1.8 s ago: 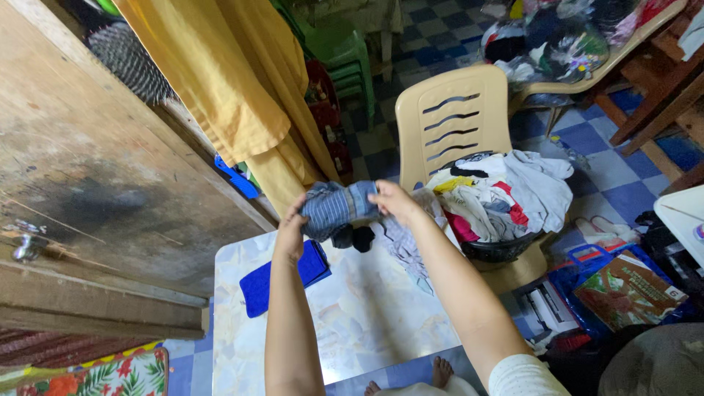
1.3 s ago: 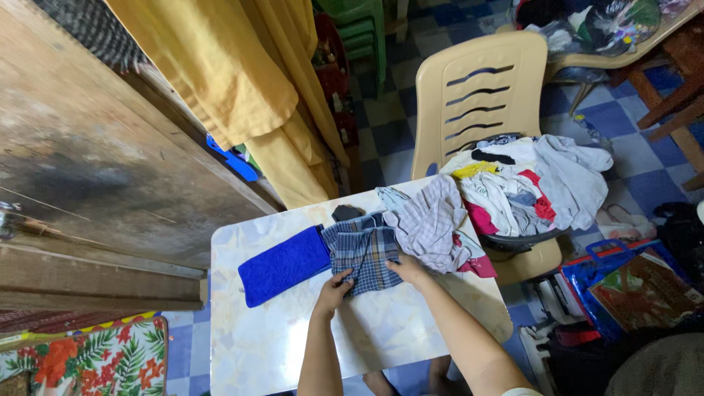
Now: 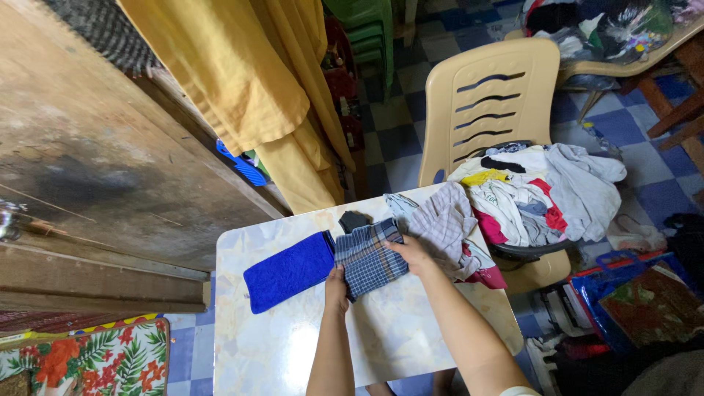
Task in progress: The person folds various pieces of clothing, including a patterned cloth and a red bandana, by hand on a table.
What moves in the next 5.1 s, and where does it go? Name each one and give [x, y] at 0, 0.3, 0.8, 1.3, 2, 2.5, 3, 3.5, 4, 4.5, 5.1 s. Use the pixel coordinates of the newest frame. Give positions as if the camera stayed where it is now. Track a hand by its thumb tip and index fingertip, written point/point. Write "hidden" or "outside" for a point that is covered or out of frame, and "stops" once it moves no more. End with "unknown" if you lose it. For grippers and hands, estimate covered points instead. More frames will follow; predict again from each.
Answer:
blue plaid handkerchief: [371, 257] [371, 253] [380, 233] [386, 242] [380, 247] [376, 250] [379, 249] [376, 257] [369, 272] [376, 273] [377, 268]
left hand: [341, 260]/[349, 258] [333, 255]/[324, 249] [340, 248]/[335, 240] [346, 249]/[359, 260] [337, 290]/[343, 270] [352, 287]/[348, 275] [351, 279]/[349, 273] [361, 283]/[348, 275] [363, 279]/[363, 270] [382, 286]/[366, 266] [386, 289]/[364, 263]
right hand: [386, 243]/[386, 243] [386, 240]/[386, 229] [406, 228]/[402, 207] [401, 239]/[392, 198] [421, 256]/[407, 251] [402, 290]/[390, 273] [403, 269]/[400, 263] [399, 289]/[396, 284] [380, 269]/[377, 263] [391, 253]/[399, 258] [396, 231]/[394, 231]

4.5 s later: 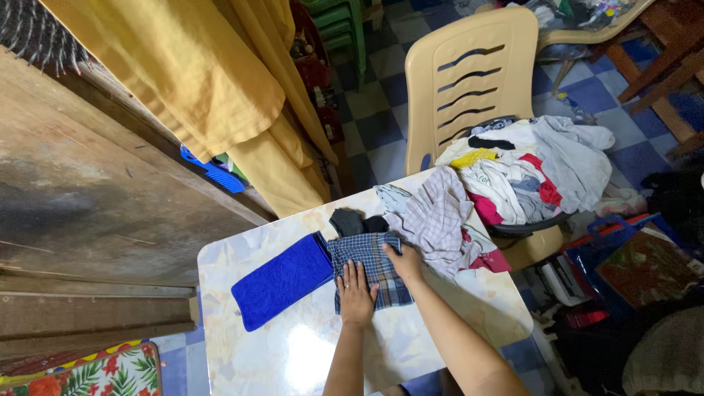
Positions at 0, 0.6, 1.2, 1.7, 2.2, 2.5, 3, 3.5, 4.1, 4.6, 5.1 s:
blue plaid handkerchief: [370, 270] [366, 262] [360, 262] [363, 257] [367, 252] [364, 251] [367, 253] [370, 273] [379, 318] [382, 326] [389, 291]
left hand: [377, 283]/[358, 264] [383, 286]/[356, 261] [386, 288]/[356, 260] [341, 252]/[328, 248] [343, 237]/[349, 237] [327, 232]/[334, 235] [351, 259]/[328, 234] [351, 274]/[319, 252] [316, 269]/[309, 237] [261, 258]/[294, 225] [296, 231]/[309, 214]
right hand: [383, 247]/[393, 251] [387, 223]/[384, 223] [389, 235]/[391, 238] [359, 272]/[360, 246] [354, 278]/[363, 244] [353, 276]/[363, 244] [361, 269]/[372, 242] [390, 248]/[401, 242] [403, 238]/[384, 215] [398, 215]/[397, 212] [396, 217]/[392, 213]

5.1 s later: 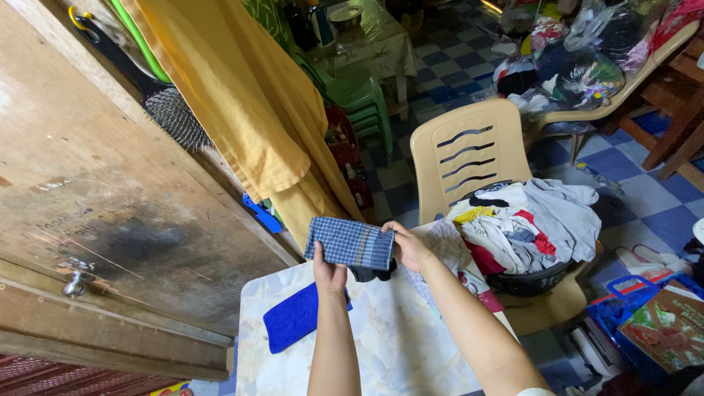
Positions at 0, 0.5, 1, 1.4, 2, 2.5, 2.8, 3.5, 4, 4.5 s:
blue plaid handkerchief: [351, 243] [363, 258] [316, 281] [305, 293] [303, 297] [303, 296] [297, 308] stops
dark gray rolled socks: [363, 274] [363, 274] [363, 274] [363, 274] [363, 274] [363, 274] [363, 274] [365, 256] [293, 269] [287, 280]
black rolled socks: [384, 273] [384, 273] [384, 273] [384, 273] [384, 273] [384, 273] [384, 273] [387, 257] [319, 261] [305, 259]
left hand: [316, 243]/[325, 233] [326, 261]/[338, 259] [280, 285]/[290, 290] [279, 296]/[282, 304] [286, 300]/[278, 295] [305, 299]/[293, 288] [298, 307]/[279, 298] [367, 270]/[364, 244] [298, 276]/[287, 261] [321, 269]/[315, 258]
right hand: [387, 235]/[383, 232] [385, 243]/[382, 240] [335, 252]/[339, 258] [326, 262]/[333, 266] [323, 279]/[327, 271] [314, 292]/[313, 274] [311, 292]/[320, 267] [379, 274]/[379, 256] [321, 273]/[312, 259] [347, 260]/[344, 248]

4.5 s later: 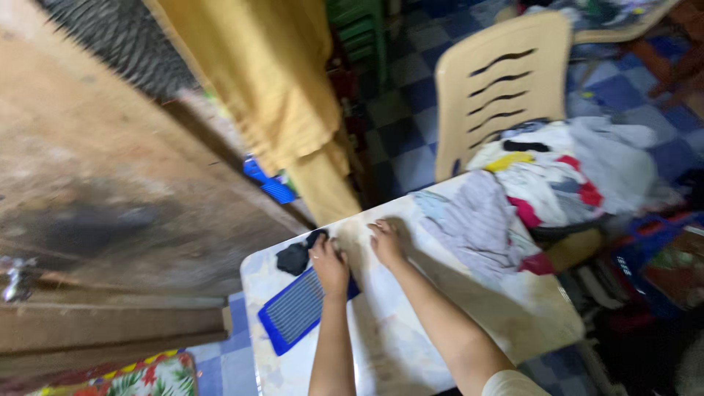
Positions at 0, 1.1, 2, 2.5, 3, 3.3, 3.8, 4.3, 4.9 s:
pale lilac checked cloth: [477, 222] [474, 211] [435, 219] [424, 217] [448, 192] [445, 192] [471, 222] [460, 233] [441, 197]
black rolled socks: [317, 239] [342, 272] stops
left hand: [342, 254]/[333, 240] [422, 198]/[421, 185] [315, 199]/[318, 197] [298, 202]/[300, 200] [300, 199]/[300, 197] [300, 198]/[295, 192] [394, 180]/[389, 173] [454, 166]/[443, 167] [457, 178]/[449, 175]
right hand: [369, 238]/[365, 223] [543, 152]/[544, 145] [552, 165]/[553, 162] [561, 132]/[562, 131] [585, 122]/[587, 121] [591, 115]/[586, 118] [533, 146]/[514, 139] [471, 180]/[451, 145] [504, 106]/[500, 107]

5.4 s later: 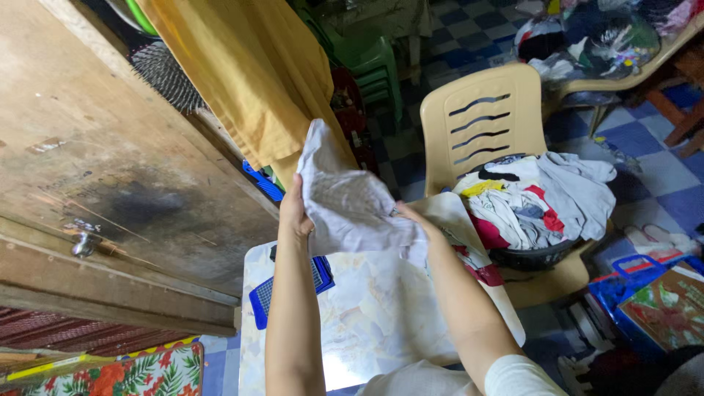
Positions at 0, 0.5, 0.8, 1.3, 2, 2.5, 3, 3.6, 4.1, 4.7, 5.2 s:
pale lilac checked cloth: [352, 207] [355, 208] [347, 209] [339, 215] [350, 198] [351, 197] [360, 209] [388, 236] [389, 247] [391, 237] [392, 246]
left hand: [297, 174]/[314, 169] [312, 151]/[336, 142] [300, 153]/[321, 139] [247, 203]/[254, 204] [262, 200]/[263, 202] [267, 208]/[265, 200] [281, 216]/[279, 212] [328, 268]/[332, 266] [375, 261]/[380, 254] [364, 239]/[348, 228] [334, 239]/[333, 236]
right hand: [398, 201]/[386, 217] [357, 199]/[345, 189] [342, 208]/[332, 203] [422, 173]/[414, 173] [431, 152]/[426, 146] [438, 160]/[430, 153] [434, 172]/[434, 169] [457, 235]/[457, 234] [419, 233]/[415, 226] [423, 219]/[432, 207] [441, 206]/[441, 201]

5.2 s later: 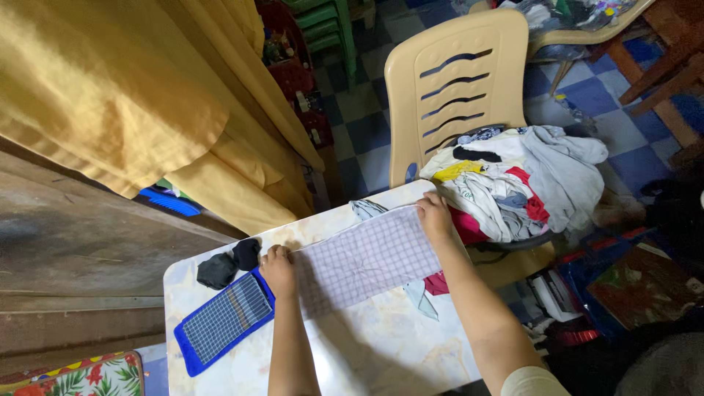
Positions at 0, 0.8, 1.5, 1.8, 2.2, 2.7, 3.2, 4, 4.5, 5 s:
pale lilac checked cloth: [361, 261] [371, 268] [371, 273] [370, 252] [345, 255] [340, 255] [327, 251] [289, 296] [281, 309] [341, 271]
left hand: [288, 256]/[286, 252] [291, 265]/[291, 264] [314, 286]/[307, 276] [298, 292]/[291, 286] [257, 300]/[244, 298] [209, 289]/[204, 287] [178, 268]/[165, 274] [277, 253]/[267, 244] [235, 302]/[235, 289] [257, 261]/[275, 244]
right hand: [419, 209]/[419, 203] [425, 222]/[427, 220] [419, 230]/[420, 225] [435, 213]/[434, 209] [448, 176]/[450, 172] [465, 172]/[467, 171] [451, 172]/[453, 164] [326, 265]/[326, 253] [346, 254]/[344, 248] [342, 203]/[340, 205]

